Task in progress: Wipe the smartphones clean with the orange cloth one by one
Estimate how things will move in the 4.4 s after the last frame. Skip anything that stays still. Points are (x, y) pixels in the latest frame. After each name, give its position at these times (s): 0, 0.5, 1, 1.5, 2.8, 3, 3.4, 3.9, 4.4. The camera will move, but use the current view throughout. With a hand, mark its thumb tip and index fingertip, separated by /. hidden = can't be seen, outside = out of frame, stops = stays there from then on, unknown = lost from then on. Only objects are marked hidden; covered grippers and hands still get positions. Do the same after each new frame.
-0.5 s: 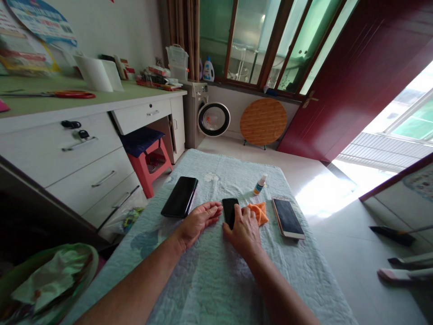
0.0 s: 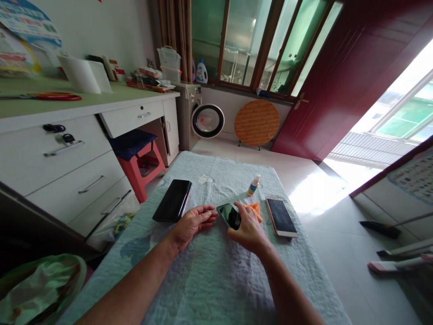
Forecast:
black smartphone: (231, 217) (278, 208) (280, 212) (280, 213) stops
left hand: (213, 213)/(215, 209) (215, 214)/(215, 211) (215, 215)/(216, 212) (216, 215)/(216, 212) (217, 218)/(217, 211) (211, 214)/(213, 207) (188, 200)/(177, 182) (183, 203)/(170, 188) (181, 202)/(172, 182)
right hand: (232, 230)/(234, 204) (273, 212)/(282, 197) (274, 215)/(285, 201) (272, 211)/(287, 203) (272, 207)/(286, 200) (260, 205)/(260, 198) (247, 209)/(248, 202) (246, 214)/(244, 206) (247, 215)/(244, 209)

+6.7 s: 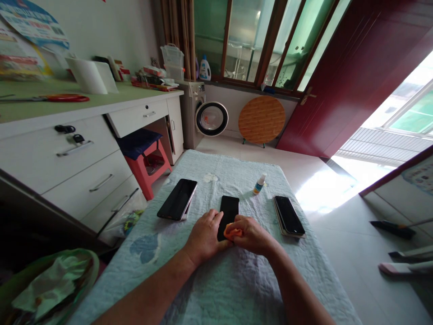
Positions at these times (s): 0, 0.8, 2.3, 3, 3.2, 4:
orange cloth: (233, 232) (232, 215) (231, 200) (237, 198) (239, 199) (223, 197)
right hand: (235, 238)/(226, 239) (230, 218)/(226, 221) (230, 198)/(229, 204) (239, 199)/(235, 197) (240, 198)/(236, 198) (223, 200)/(219, 203)

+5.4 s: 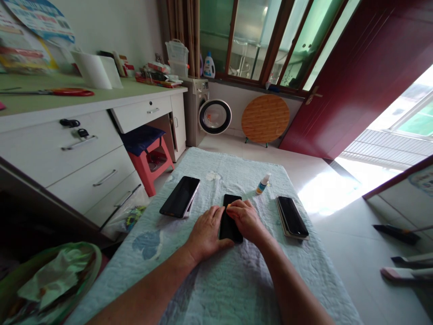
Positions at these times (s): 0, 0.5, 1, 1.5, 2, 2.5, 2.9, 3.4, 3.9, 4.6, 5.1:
orange cloth: (231, 209) (228, 235) (239, 236) (235, 218) (228, 237) (242, 241) (225, 242) (243, 242) (239, 227) (236, 224) (238, 211)
left hand: (233, 244)/(226, 210) (226, 245)/(230, 216) (225, 244)/(230, 216) (225, 245)/(229, 215) (226, 243)/(230, 217) (219, 243)/(231, 216) (219, 235)/(230, 216) (218, 242)/(230, 216) (228, 245)/(229, 215) stops
right hand: (230, 212)/(226, 217) (226, 238)/(226, 248) (242, 237)/(235, 245) (235, 219)/(230, 223) (226, 238)/(223, 245) (243, 244)/(238, 250) (222, 242)/(221, 246) (245, 243)/(240, 245) (239, 229)/(235, 230) (239, 226)/(234, 230) (236, 211)/(234, 212)

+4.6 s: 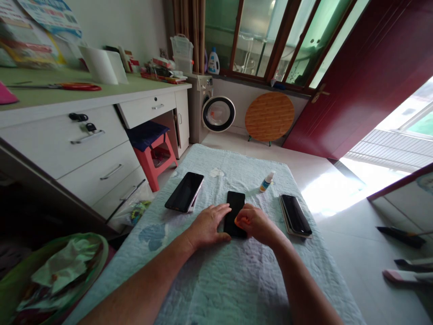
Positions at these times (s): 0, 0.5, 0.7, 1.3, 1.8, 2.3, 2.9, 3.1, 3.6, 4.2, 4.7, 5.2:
orange cloth: (239, 220) (241, 208) (243, 197) (232, 190) (240, 193) (233, 190) (228, 208) (228, 231) (237, 204) (240, 191) (229, 189) (243, 196)
left hand: (233, 241)/(233, 211) (230, 240)/(233, 212) (229, 240)/(232, 212) (232, 241)/(234, 212) (231, 241)/(233, 212) (233, 241)/(233, 212) (231, 239)/(230, 200) (230, 238)/(231, 203) (232, 241)/(232, 209) stops
right hand: (242, 223)/(237, 226) (240, 208)/(237, 209) (241, 195)/(240, 196) (231, 189)/(228, 191) (241, 191)/(237, 192) (233, 189)/(230, 192) (227, 210)/(225, 216) (229, 229)/(226, 234) (237, 204)/(234, 206) (240, 190)/(237, 192) (228, 189)/(226, 191) (244, 192)/(242, 192)

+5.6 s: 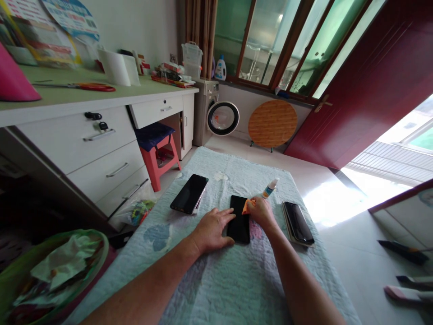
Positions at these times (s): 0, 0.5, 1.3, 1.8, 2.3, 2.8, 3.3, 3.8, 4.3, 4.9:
orange cloth: (248, 207) (249, 227) (249, 203) (250, 228) (252, 249) (250, 252) (235, 242) (241, 250) (237, 243) (245, 249)
left hand: (233, 244)/(237, 217) (232, 243)/(236, 217) (232, 245)/(236, 217) (231, 243)/(236, 216) (232, 242)/(236, 216) (230, 228)/(237, 217) (231, 230)/(237, 217) stops
right hand: (250, 202)/(248, 205) (251, 221)/(250, 225) (250, 200)/(249, 202) (251, 221)/(249, 224) (252, 242)/(250, 245) (249, 245)/(247, 251) (235, 239)/(233, 244) (240, 241)/(238, 244) (238, 238)/(235, 242) (245, 241)/(243, 244)

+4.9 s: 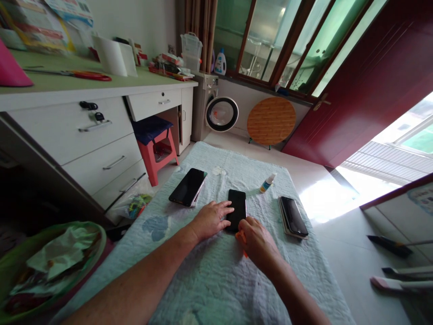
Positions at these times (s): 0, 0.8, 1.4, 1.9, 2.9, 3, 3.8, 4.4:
orange cloth: (242, 240) (240, 238) (235, 239) (250, 242) (235, 196) (234, 192) (229, 191) (228, 188)
left hand: (230, 224)/(235, 211) (230, 223)/(235, 211) (230, 224)/(235, 211) (229, 224)/(235, 211) (234, 234)/(237, 230) (234, 234)/(237, 230) (235, 234)/(235, 224) (236, 234)/(234, 223)
right hand: (242, 233)/(240, 235) (241, 231)/(239, 236) (234, 231)/(233, 234) (251, 235)/(248, 237) (234, 192)/(233, 193) (234, 189)/(232, 189) (228, 204)/(226, 208) (231, 190)/(228, 193)

